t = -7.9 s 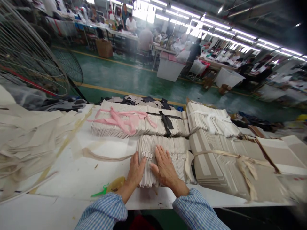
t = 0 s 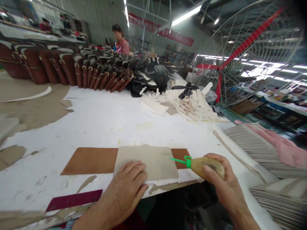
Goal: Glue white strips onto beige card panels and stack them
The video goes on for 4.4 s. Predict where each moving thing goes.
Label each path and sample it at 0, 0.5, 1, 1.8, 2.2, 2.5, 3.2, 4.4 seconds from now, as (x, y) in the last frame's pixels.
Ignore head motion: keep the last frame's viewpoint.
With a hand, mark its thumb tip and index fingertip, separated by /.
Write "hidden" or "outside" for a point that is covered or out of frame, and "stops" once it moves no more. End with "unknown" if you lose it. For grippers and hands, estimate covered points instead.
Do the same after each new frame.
glue bottle with green nozzle: (206, 167) (195, 166) (191, 162) (192, 161) (192, 162) (179, 159) (155, 160) (161, 155)
left hand: (144, 183)/(149, 179) (145, 185)/(150, 180) (146, 185)/(150, 179) (146, 185)/(150, 179) (146, 185)/(150, 179) (135, 182)/(138, 180) (121, 182)/(123, 183) (118, 182)/(120, 176)
right hand: (204, 165)/(207, 157) (192, 164)/(194, 158) (188, 162)/(187, 158) (188, 159)/(187, 156) (190, 159)/(192, 155) (179, 154)/(183, 149) (156, 158)/(158, 152) (158, 151)/(163, 147)

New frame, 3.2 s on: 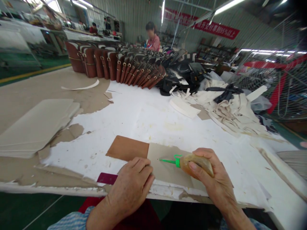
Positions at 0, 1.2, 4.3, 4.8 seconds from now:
glue bottle with green nozzle: (195, 165) (196, 160) (270, 171) (270, 171)
left hand: (152, 175)/(154, 176) (148, 174)/(151, 169) unknown
right hand: (192, 162)/(195, 157) (194, 155)/(197, 152) (192, 119)/(195, 117) (187, 113)/(189, 110)

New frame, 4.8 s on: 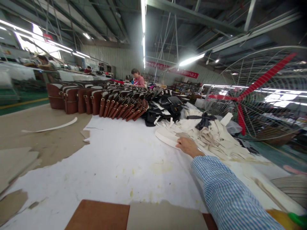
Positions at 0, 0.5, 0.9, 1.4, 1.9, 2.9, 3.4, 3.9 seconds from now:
white strip: (167, 139) (165, 161) outside outside outside stops
right hand: (175, 145)/(176, 142) (186, 170)/(188, 181) outside outside outside outside outside outside

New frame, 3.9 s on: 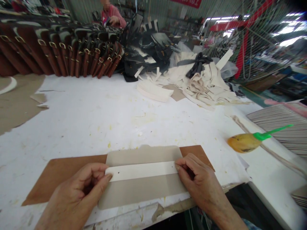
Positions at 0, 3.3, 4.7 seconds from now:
white strip: (142, 170) (150, 173) (146, 169)
left hand: (110, 174)/(105, 171) (111, 187)/(122, 180) (134, 212)/(119, 179)

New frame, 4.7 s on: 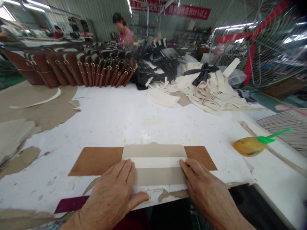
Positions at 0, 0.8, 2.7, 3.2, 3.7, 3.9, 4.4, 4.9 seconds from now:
beige card panel: (154, 164) (155, 169) (65, 130) stops
white strip: (154, 162) (155, 165) (118, 119) stops
beige card panel: hidden hidden outside outside outside (99, 151) (148, 167) (137, 179)
left hand: (144, 196)/(133, 166) (121, 180)/(124, 163) (12, 158)/(7, 151) outside outside (29, 189)/(52, 139) (98, 168)/(99, 149) (101, 181)/(102, 164)
right hand: (192, 177)/(180, 163) (188, 170)/(185, 161) unknown

